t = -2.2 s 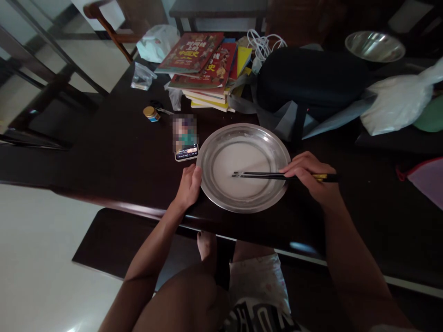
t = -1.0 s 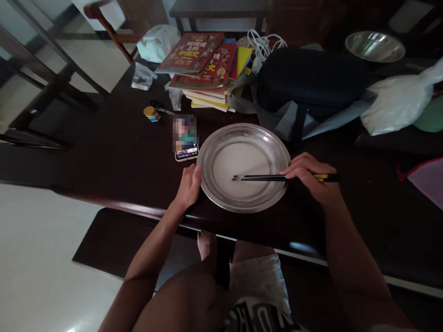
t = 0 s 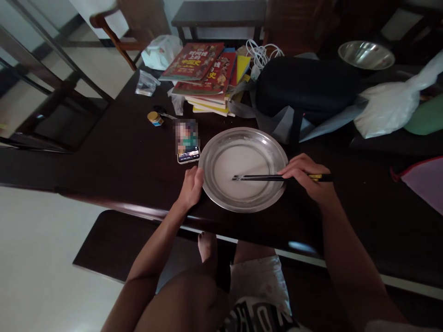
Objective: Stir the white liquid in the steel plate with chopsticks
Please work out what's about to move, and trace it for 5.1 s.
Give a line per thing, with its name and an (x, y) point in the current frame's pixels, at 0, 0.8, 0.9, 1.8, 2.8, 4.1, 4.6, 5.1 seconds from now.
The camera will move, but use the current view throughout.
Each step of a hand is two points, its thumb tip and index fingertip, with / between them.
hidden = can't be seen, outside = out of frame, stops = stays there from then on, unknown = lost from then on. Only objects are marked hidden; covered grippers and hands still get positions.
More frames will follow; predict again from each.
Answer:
pair of black chopsticks: (282, 177) (290, 178) (298, 182) (289, 184) (282, 180) (281, 178) (287, 181) (285, 175)
right hand: (291, 169)/(283, 178) (299, 171)/(289, 181) (305, 169)/(293, 180) (303, 173)/(292, 184) (294, 170)/(283, 180) stops

